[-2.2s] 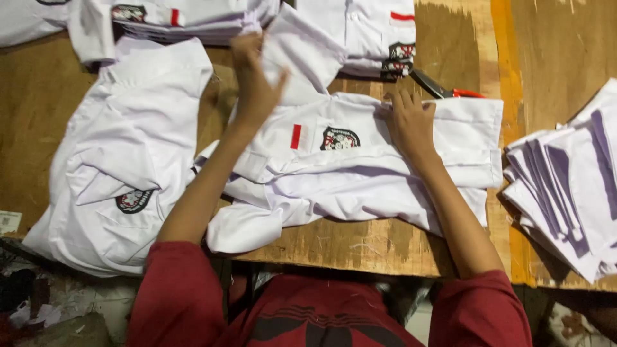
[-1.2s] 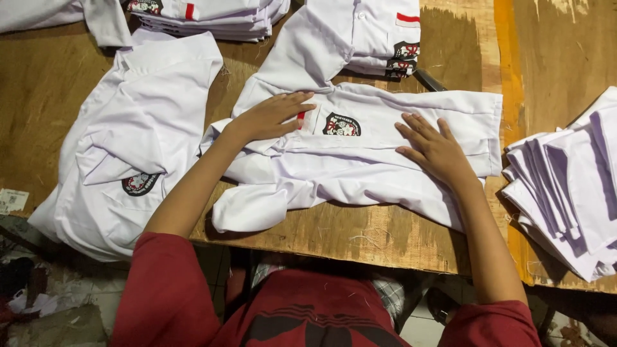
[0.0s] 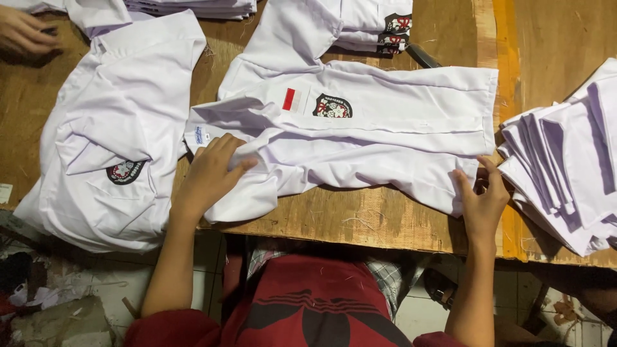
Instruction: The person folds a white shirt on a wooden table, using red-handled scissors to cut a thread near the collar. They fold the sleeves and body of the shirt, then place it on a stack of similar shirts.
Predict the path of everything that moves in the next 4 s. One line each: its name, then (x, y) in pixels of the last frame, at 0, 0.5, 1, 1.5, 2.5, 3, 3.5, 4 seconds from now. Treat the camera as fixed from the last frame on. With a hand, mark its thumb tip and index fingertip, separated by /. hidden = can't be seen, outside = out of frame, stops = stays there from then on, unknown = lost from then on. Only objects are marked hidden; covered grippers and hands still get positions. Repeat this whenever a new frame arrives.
red-handled scissors: (429, 62) (429, 62) (429, 62) (429, 62) (429, 62) (429, 62) (429, 62) (447, 65)
left hand: (254, 162)/(243, 148) (205, 120)/(198, 134) (223, 104)/(216, 94) (239, 216)/(256, 210) (252, 154)/(223, 119) (252, 107)/(250, 108) (284, 115)/(289, 105) (365, 144)/(370, 128)
right hand: (456, 172)/(477, 157) (505, 176)/(518, 172) (464, 215)/(465, 193) (498, 180)/(499, 169) (329, 187)/(323, 183) (339, 195)/(340, 193) (434, 98)/(438, 74) (446, 76)/(459, 81)

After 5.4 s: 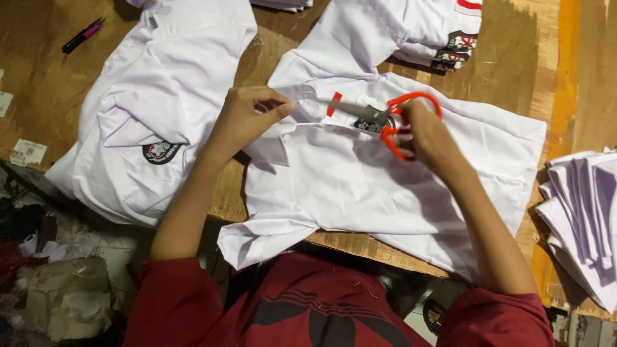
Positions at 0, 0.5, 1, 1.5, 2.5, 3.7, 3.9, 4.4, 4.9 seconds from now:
white short-sleeved shirt with badge: (364, 149) (358, 145) (353, 137) (339, 132) (360, 150) (377, 150) (376, 154) (373, 160) (369, 159)
red-handled scissors: (383, 119) (369, 136) (372, 135) (366, 133) (465, 123) (488, 94) stops
left hand: (293, 109)/(292, 104) (297, 116)/(298, 103) (294, 112)/(295, 113) (289, 109)/(287, 110) (387, 148)/(389, 139) (377, 147)/(387, 135) (375, 141)/(378, 136) (347, 150)/(354, 154) (284, 180)/(286, 181)
right hand: (400, 126)/(410, 112) (369, 170)/(383, 132) (378, 169)/(389, 131) (379, 154)/(383, 130) (462, 147)/(484, 127) (504, 107)/(493, 87) (397, 157)/(405, 129) (406, 174)/(411, 168) (388, 218)/(393, 184)

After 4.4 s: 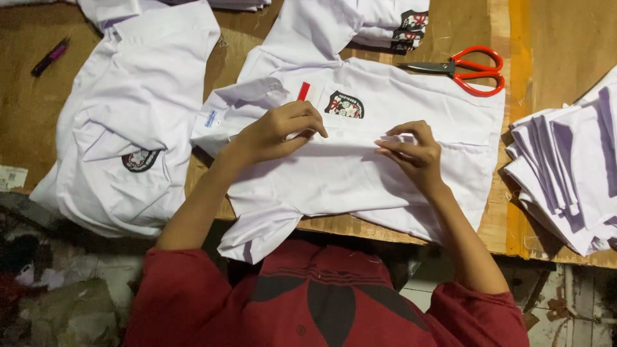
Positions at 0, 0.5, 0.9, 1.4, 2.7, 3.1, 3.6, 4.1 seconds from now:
white short-sleeved shirt with badge: (341, 140) (339, 140) (341, 137) (331, 133) (338, 120) (343, 113) (339, 120) (337, 115)
left hand: (314, 133)/(320, 136) (260, 171)/(263, 171) (260, 130)/(271, 118) (226, 188)/(255, 191) (296, 92)/(300, 73) (299, 102)/(282, 106) (286, 95)/(290, 93) (296, 108)/(294, 108)
right hand: (376, 150)/(379, 143) (366, 195)/(367, 162) (385, 177)/(378, 154) (293, 221)/(281, 192) (331, 100)/(336, 114) (359, 117)/(357, 113) (370, 135)/(353, 117) (328, 126)/(331, 90)

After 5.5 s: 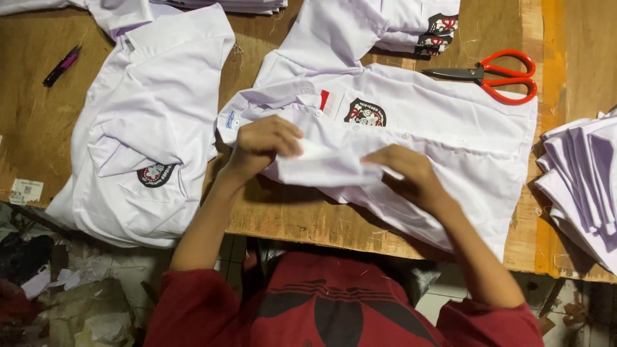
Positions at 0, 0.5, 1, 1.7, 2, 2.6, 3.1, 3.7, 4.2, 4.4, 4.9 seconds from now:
white short-sleeved shirt with badge: (361, 147) (364, 149) (363, 147) (363, 151) (366, 150) (364, 149) (365, 151) (364, 148) (392, 161) (389, 161) (383, 159)
left hand: (295, 139)/(288, 161) (279, 171)/(288, 187) (291, 181)/(296, 190) (310, 134)/(314, 133) (314, 108)/(310, 112) (283, 146)/(277, 131) (240, 174)/(258, 170) (286, 148)/(278, 131) (266, 122)/(262, 103) (280, 116)/(277, 102) (262, 103)/(273, 86)
right hand: (373, 171)/(365, 160) (357, 207)/(354, 206) (321, 202)/(323, 181) (327, 235)/(324, 227) (373, 153)/(386, 115) (394, 119)/(394, 112) (352, 238)/(338, 214) (451, 163)/(453, 150) (428, 161)/(421, 129) (295, 192)/(290, 142) (288, 181)/(266, 173)

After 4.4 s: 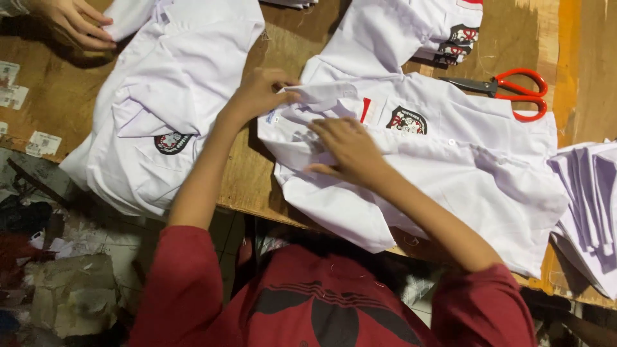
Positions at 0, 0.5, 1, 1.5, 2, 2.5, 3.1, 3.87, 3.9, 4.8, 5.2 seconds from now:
white short-sleeved shirt with badge: (400, 154) (394, 153) (383, 150) (388, 151) (388, 151) (383, 149) (387, 151) (388, 146) (388, 146) (386, 148) (383, 147)
left hand: (301, 99)/(299, 87) (285, 86)/(297, 70) (278, 86)/(285, 76) (270, 113)/(263, 107) (266, 106)/(272, 104) (261, 124)/(268, 100) (251, 137)/(269, 99) (296, 144)/(297, 137) (296, 138)/(297, 133) (297, 122)/(299, 122) (296, 131)/(299, 127)
right hand: (306, 172)/(308, 125) (299, 166)/(279, 154) (264, 171)/(257, 148) (292, 94)/(288, 70) (280, 82)/(283, 84) (271, 150)/(265, 135) (269, 126)/(271, 122) (335, 104)/(345, 99) (335, 103)/(343, 99) (301, 137)/(319, 125) (300, 139)/(302, 121)

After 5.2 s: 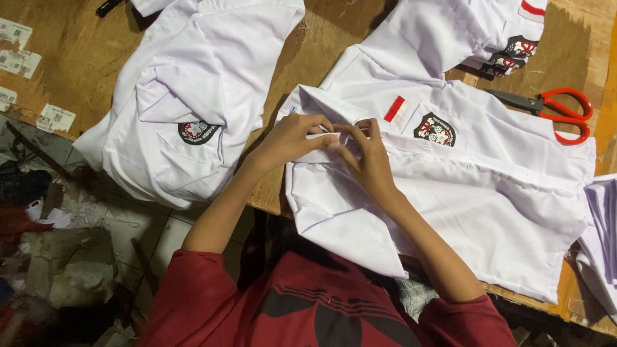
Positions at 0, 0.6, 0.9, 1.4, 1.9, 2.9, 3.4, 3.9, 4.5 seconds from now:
left hand: (335, 139)/(335, 134) (319, 143)/(319, 144) (318, 131)/(314, 121) (321, 106)/(319, 121) (333, 164)/(328, 123) (334, 147)/(322, 138) (327, 134)/(311, 137) (329, 130)/(313, 140) (325, 132)/(319, 141)
right hand: (334, 146)/(337, 126) (330, 143)/(340, 147) (327, 142)/(343, 150) (329, 144)/(338, 147) (341, 125)/(348, 130) (333, 131)/(345, 138) (331, 132)/(343, 136) (335, 132)/(340, 147) (335, 134)/(341, 146)

